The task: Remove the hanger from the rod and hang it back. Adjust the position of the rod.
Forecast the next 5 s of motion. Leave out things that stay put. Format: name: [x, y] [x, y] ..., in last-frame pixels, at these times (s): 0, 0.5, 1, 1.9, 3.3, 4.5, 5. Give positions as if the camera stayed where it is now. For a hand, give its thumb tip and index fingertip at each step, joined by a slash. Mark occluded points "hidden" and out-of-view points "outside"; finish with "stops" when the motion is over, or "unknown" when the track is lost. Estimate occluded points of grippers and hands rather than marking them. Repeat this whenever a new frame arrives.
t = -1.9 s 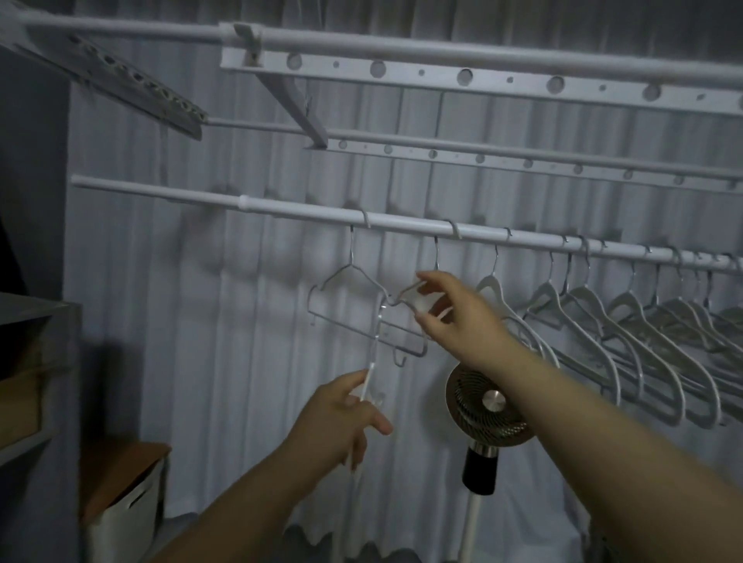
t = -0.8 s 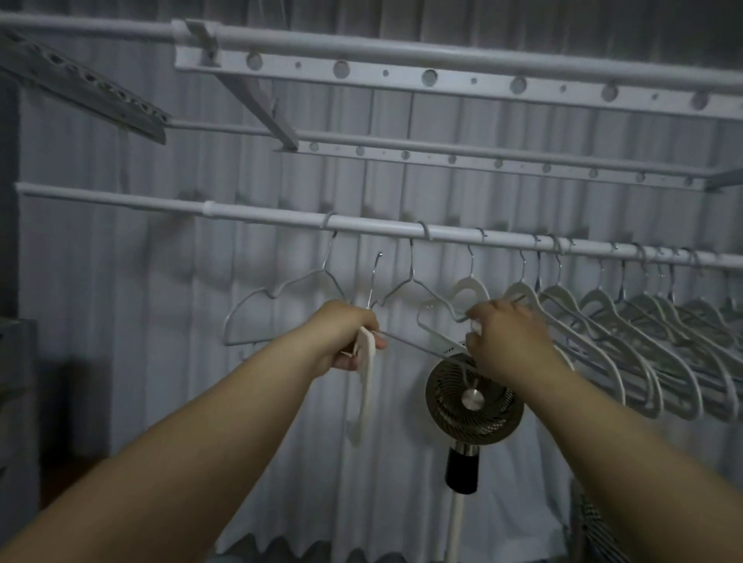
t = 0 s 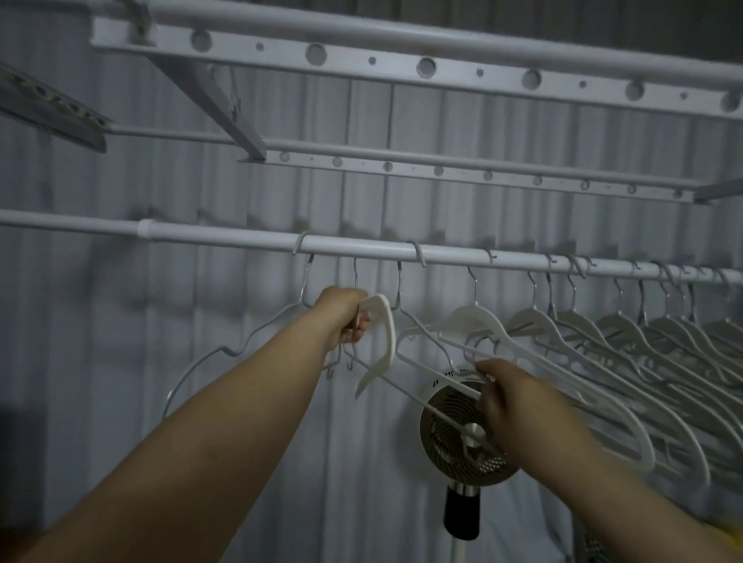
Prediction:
grey metal wire hanger: [250, 354] [250, 354] [250, 354] [249, 355] [67, 349] [120, 360] [119, 358]
white plastic hanger: [378, 339] [352, 366] [378, 383] [378, 383] [354, 375] [193, 378] [219, 379]
grey metal wire hanger: [424, 371] [424, 372] [414, 357] stops
left hand: [361, 303]/[371, 311] [359, 305]/[369, 309] [253, 296]/[268, 287] [119, 227]/[143, 221] [127, 238]/[149, 216] [161, 235]/[164, 208] [165, 232]/[168, 205]
right hand: [488, 372]/[468, 343] [466, 356]/[457, 325] [433, 353]/[431, 327] [267, 256]/[283, 227] [337, 266]/[362, 243] [193, 231]/[203, 221] [187, 232]/[189, 206]

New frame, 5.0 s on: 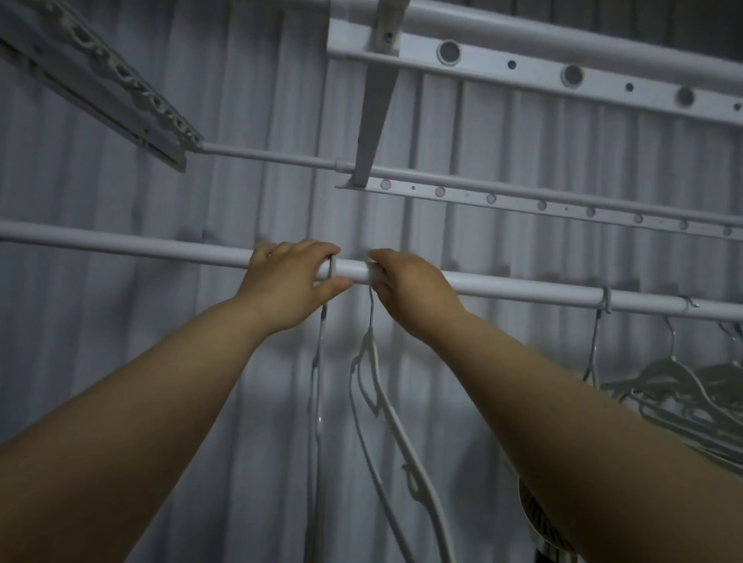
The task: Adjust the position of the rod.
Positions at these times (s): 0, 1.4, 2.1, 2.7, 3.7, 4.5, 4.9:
white plastic hanger: [395, 453] [363, 433] [382, 444] [382, 446] [305, 418] stops
grey metal wire hanger: [592, 383] [539, 449] [434, 428] [474, 438] [352, 422] stops
white plastic hanger: hidden hidden hidden hidden hidden outside [726, 453]
left hand: [351, 273]/[340, 240] [395, 280]/[382, 248] [394, 284]/[389, 246] [400, 267]/[390, 256] [398, 267]/[391, 245] [693, 338]/[657, 345] [726, 452]/[730, 455]
right hand: [373, 273]/[365, 241] [591, 314]/[584, 278] [451, 294]/[446, 264] [432, 298]/[421, 261] [495, 309]/[502, 271] [735, 330]/[719, 301] outside

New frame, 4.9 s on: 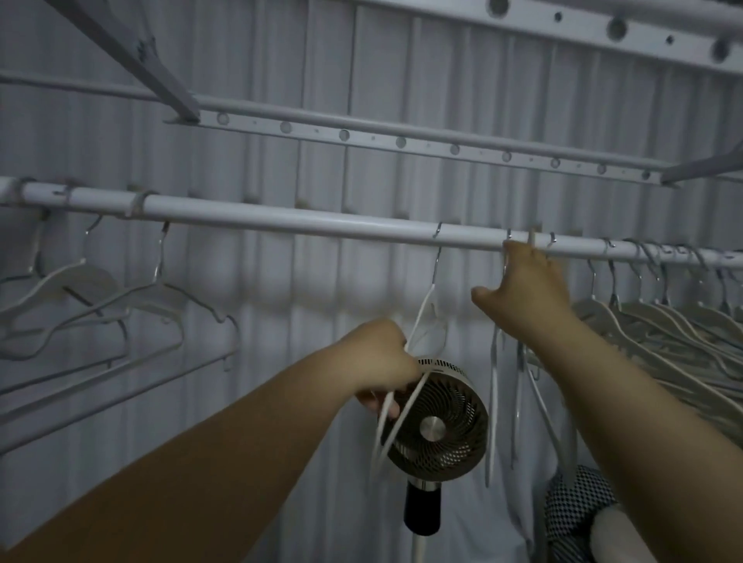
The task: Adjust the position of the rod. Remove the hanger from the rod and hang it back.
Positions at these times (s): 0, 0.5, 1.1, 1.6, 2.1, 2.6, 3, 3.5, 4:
white plastic hanger: [409, 371] [311, 364] [151, 363] [112, 349] [125, 341] [133, 340] [157, 370] stops
white plastic hanger: [493, 389] [478, 387] [376, 387] [257, 366] [223, 354] [218, 355] [230, 373] stops
grey metal wire hanger: [517, 389] [517, 389] [517, 389] [517, 389] [517, 389] [517, 389] [517, 389] [517, 389] [512, 360]
left hand: [413, 371]/[417, 374] [289, 361]/[311, 360] [82, 386]/[125, 361] [27, 392]/[72, 357] [34, 392]/[75, 343] [52, 399]/[80, 345] [7, 385]/[45, 349] [511, 360]/[517, 347] [521, 381]/[496, 372]
right hand: [471, 288]/[500, 243] [465, 377]/[478, 338] [404, 386]/[398, 346] [284, 369]/[275, 327] [239, 368]/[236, 330] [229, 371]/[231, 342] [188, 339]/[249, 288] [554, 254]/[543, 233] [518, 244]/[508, 222]

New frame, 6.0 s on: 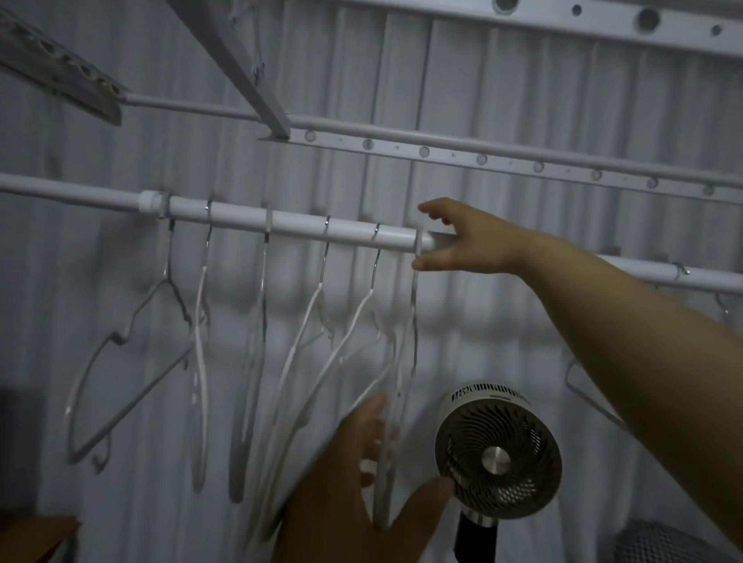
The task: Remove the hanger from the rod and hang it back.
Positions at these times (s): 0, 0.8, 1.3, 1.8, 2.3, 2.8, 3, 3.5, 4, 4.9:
grey metal wire hanger: [401, 406] [342, 377] [367, 376] [358, 372] stops
white plastic hanger: [683, 427] [683, 427] [683, 427] [683, 427] [683, 427] [680, 413] [693, 409] [638, 405] [566, 382] [452, 369]
left hand: [454, 473]/[395, 379] [373, 404]/[417, 396] [484, 427]/[514, 385] [608, 463]/[548, 385] outside outside outside outside [614, 410]/[609, 375] [479, 375]/[484, 342]
right hand: [408, 262]/[413, 202] [442, 233]/[429, 219] [417, 233]/[408, 218] [510, 219]/[495, 202] [709, 265]/[675, 242] [673, 293]/[656, 258] [678, 289]/[656, 250] [703, 275]/[671, 256] [609, 261]/[586, 255] [486, 233]/[471, 230]

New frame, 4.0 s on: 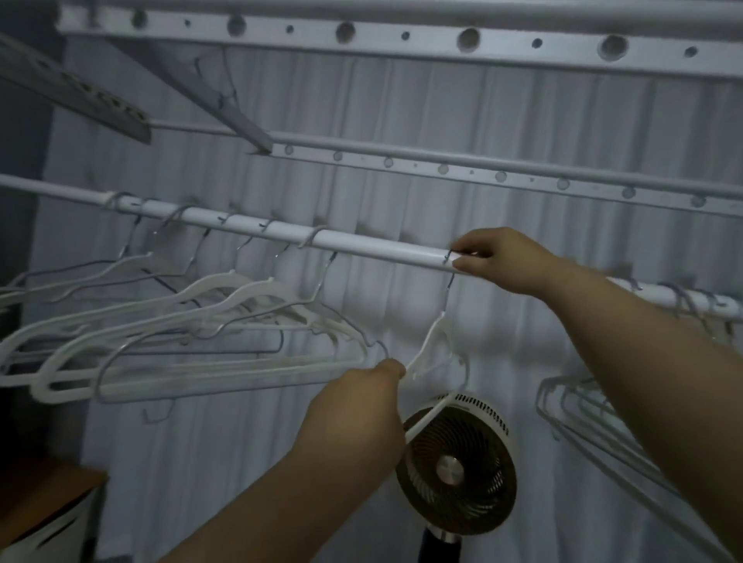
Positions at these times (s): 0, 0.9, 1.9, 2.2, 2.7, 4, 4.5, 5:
white plastic hanger: [430, 377] [313, 352] [287, 363] stops
white plastic hanger: hidden hidden [604, 441] [606, 436] [585, 430] [355, 369] [352, 369] [346, 367]
left hand: [384, 388]/[407, 361] [262, 343]/[289, 320] outside/[622, 420] [576, 522]/[553, 463] [590, 475]/[569, 449] unknown
right hand: [451, 260]/[444, 255] [348, 233]/[344, 230] [618, 287]/[607, 268] [606, 287]/[591, 273] [551, 273]/[545, 265] [385, 245]/[387, 239] [396, 246]/[398, 239] [385, 245]/[389, 234]

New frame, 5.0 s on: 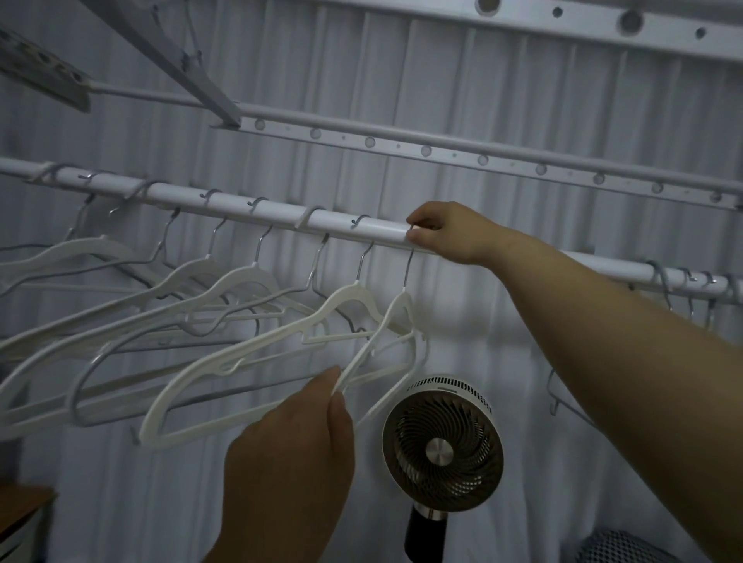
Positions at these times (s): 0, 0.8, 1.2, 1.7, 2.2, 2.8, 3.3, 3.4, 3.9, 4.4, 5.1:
white plastic hanger: [377, 360] [381, 376] stops
grey metal wire hanger: [722, 435] [722, 435] [719, 452] [687, 417] [537, 393] [446, 381] [422, 381] stops
white plastic hanger: hidden [739, 452] [739, 452] [739, 452] hidden hidden hidden hidden [714, 428] outside [568, 405]
left hand: [339, 400]/[342, 387] [674, 443]/[637, 416] outside outside [666, 493]/[648, 401] [542, 483]/[533, 398] [581, 421]/[467, 357] unknown
right hand: [405, 229]/[403, 217] [637, 249]/[618, 238] [672, 277]/[650, 249] [626, 268]/[606, 248] [516, 252]/[504, 231] [445, 244]/[438, 224] [493, 225]/[487, 205] [531, 223]/[523, 206] [703, 272]/[683, 252] [677, 281]/[656, 265] [538, 260]/[525, 246]

